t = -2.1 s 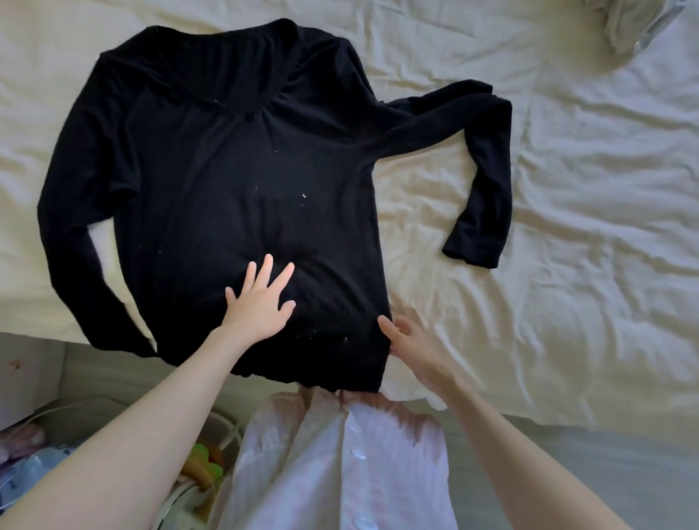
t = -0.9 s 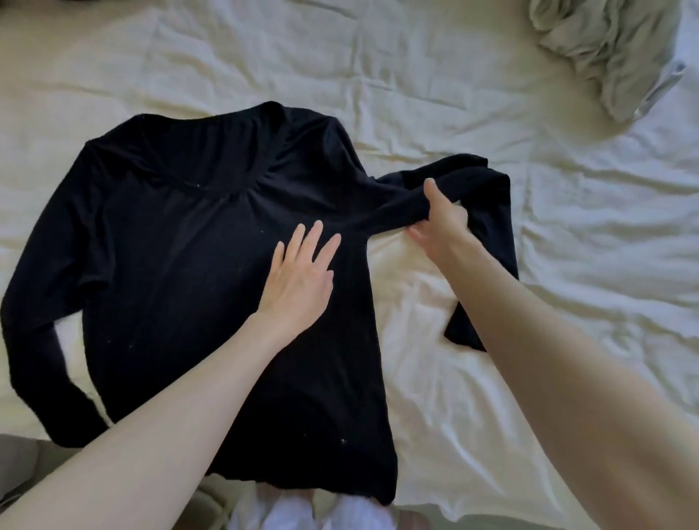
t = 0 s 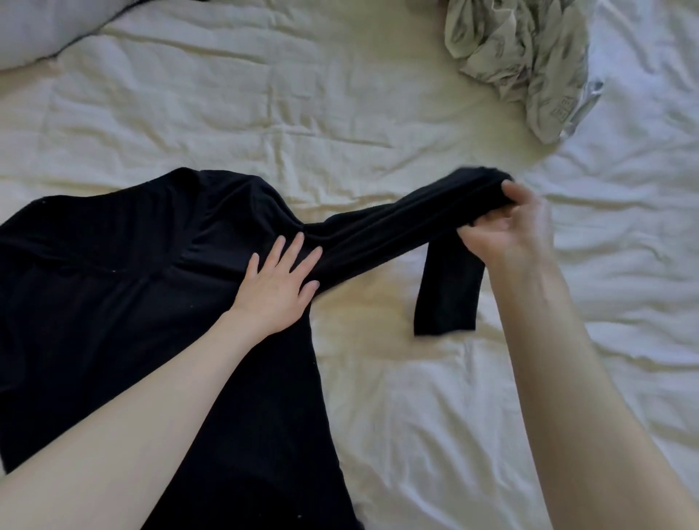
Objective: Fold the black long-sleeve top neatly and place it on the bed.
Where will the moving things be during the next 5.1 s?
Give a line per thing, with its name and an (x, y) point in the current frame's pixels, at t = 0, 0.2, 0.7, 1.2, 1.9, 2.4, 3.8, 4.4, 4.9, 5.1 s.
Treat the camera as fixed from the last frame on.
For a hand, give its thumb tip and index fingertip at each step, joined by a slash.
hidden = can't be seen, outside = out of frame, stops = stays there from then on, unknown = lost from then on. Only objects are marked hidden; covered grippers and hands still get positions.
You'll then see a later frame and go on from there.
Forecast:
black long-sleeve top: (164, 344) (163, 343) (150, 365) (141, 385) (138, 416) (149, 413) (185, 347) (172, 361) (163, 375) (159, 377)
left hand: (315, 280)/(316, 242) (320, 287)/(322, 260) (256, 280)/(275, 275) (212, 330)/(194, 302) (40, 475)/(29, 445) outside/(31, 508) (250, 192)/(250, 196) (147, 335)/(144, 343) (93, 432)/(86, 435) (57, 479)/(50, 479)
right hand: (490, 183)/(485, 176) (510, 233)/(504, 200) (405, 219)/(403, 234) (288, 340)/(289, 304) (235, 391)/(233, 337) (206, 438)/(218, 394) (301, 296)/(289, 292) (229, 373)/(233, 392) (147, 435)/(157, 435) (103, 477)/(115, 483)

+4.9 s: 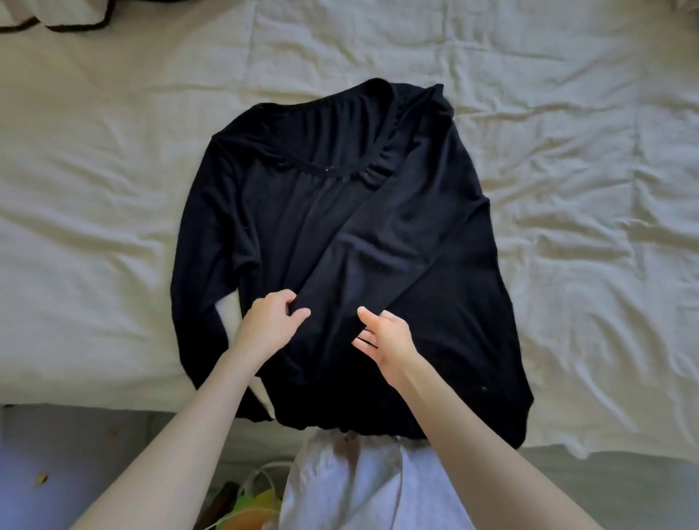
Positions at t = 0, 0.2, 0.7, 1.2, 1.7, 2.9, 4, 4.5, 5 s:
left hand: (306, 306)/(297, 310) (281, 341)/(277, 340) (238, 412)/(239, 408) (190, 391)/(179, 382) (143, 357)/(144, 361) (384, 351)/(369, 350) (392, 385)/(393, 384) (426, 401)/(427, 393) (403, 398)/(400, 390)
right hand: (354, 309)/(357, 312) (324, 338)/(335, 343) (342, 370)/(340, 381) (335, 354)/(344, 351) (325, 352)/(322, 308) (459, 359)/(450, 331) (465, 350)/(469, 362) (482, 369)/(474, 375) (513, 364)/(523, 378)

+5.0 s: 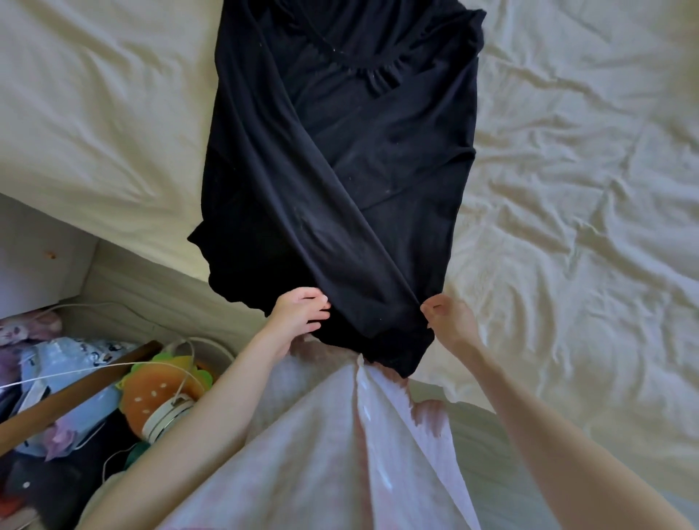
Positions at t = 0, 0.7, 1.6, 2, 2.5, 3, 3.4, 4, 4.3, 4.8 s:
black long-sleeve top: (336, 169) (320, 140) (303, 135) (329, 148) (338, 166) (337, 169) (335, 170) (333, 182) (334, 179) (326, 213)
left hand: (325, 296)/(326, 291) (219, 146)/(224, 149) (217, 161)/(216, 165) (232, 171)/(236, 183) (282, 244)/(277, 241) (321, 275)/(321, 272) (228, 250)/(202, 218) (230, 298)/(229, 285) (240, 314)/(238, 309) (194, 352)/(193, 342)
right hand: (429, 304)/(433, 319) (252, 5)/(271, 32) (279, 82)/(280, 80) (323, 145)/(328, 147) (378, 274)/(386, 273) (428, 292)/(425, 298) (418, 299)/(437, 277) (392, 350)/(406, 332) (396, 345)/(403, 344) (397, 387)/(393, 386)

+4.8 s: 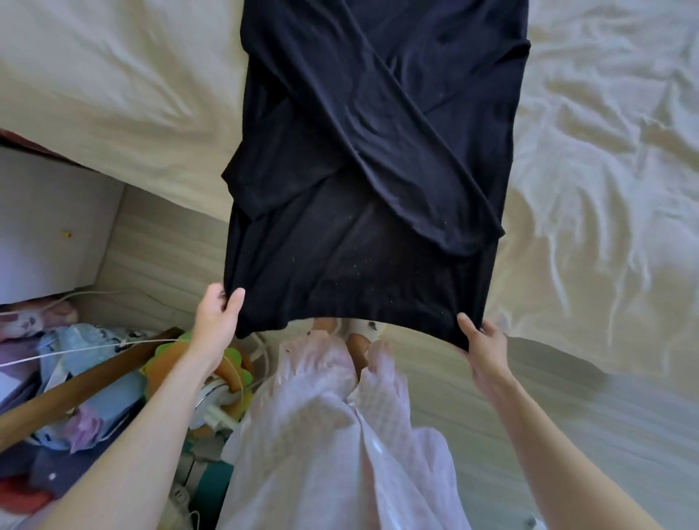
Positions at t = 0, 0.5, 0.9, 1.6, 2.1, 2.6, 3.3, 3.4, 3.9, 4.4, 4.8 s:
black long-sleeve top: (377, 120) (383, 128) (395, 105) outside outside outside outside outside outside outside outside
left hand: (240, 286)/(238, 279) (218, 332)/(219, 331) (208, 251)/(207, 251) outside outside (377, 14)/outside (253, 51)/(249, 79) (261, 53)/(259, 66) outside (454, 109)/(465, 78) (369, 121)/(412, 79)
right hand: (460, 315)/(455, 316) (500, 353)/(498, 353) (543, 280)/(537, 281) outside outside (428, 37)/outside (391, 119)/(394, 84) (391, 120)/(395, 82) (466, 60)/(451, 63) (543, 69)/(528, 75) (506, 99)/(507, 106)

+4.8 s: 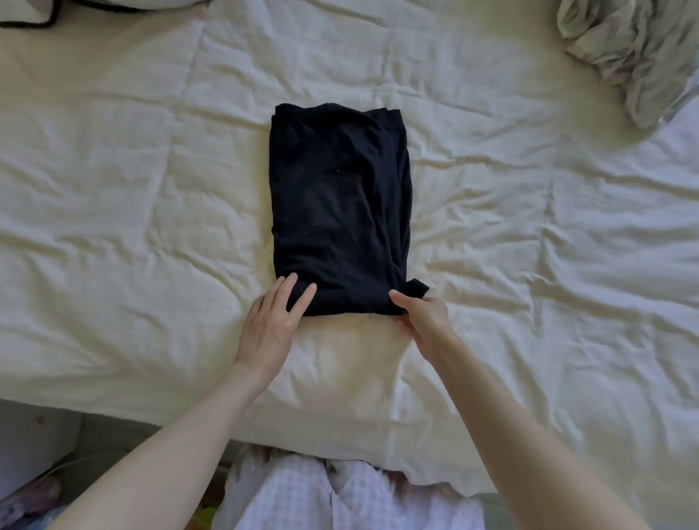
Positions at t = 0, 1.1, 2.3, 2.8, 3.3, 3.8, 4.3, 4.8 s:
black long-sleeve top: (341, 210) (318, 215) (330, 227) (375, 520) outside outside outside outside
left hand: (267, 337)/(301, 290) (257, 170)/(259, 170) (270, 221)/(273, 223) (278, 390)/(283, 391) outside outside outside outside
right hand: (389, 295)/(393, 297) (395, 166)/(393, 171) (396, 223)/(395, 224) (457, 425)/(444, 420) outside outside outside outside

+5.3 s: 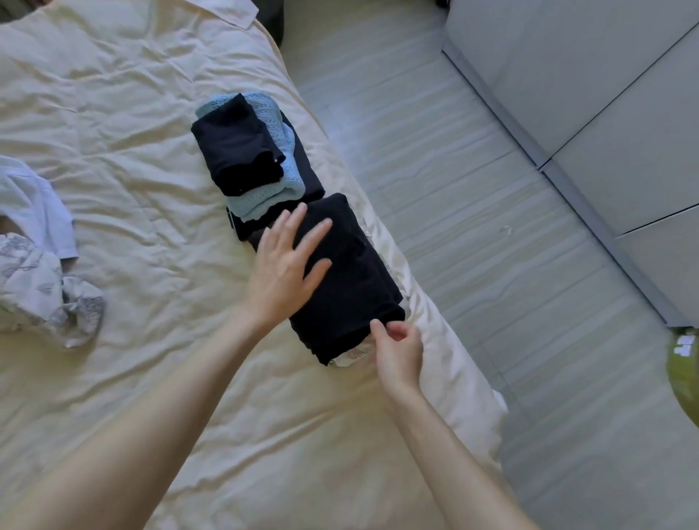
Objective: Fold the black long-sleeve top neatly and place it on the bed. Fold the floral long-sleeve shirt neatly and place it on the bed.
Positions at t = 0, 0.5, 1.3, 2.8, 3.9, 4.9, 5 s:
floral long-sleeve shirt: (44, 293) (44, 293) (44, 293) outside (6, 512) outside outside
left hand: (325, 257)/(322, 218) (327, 300)/(325, 250) outside (18, 457)/(14, 419) outside outside outside
right hand: (374, 320)/(381, 322) (358, 324)/(365, 279) outside (22, 379)/(11, 400) outside outside outside

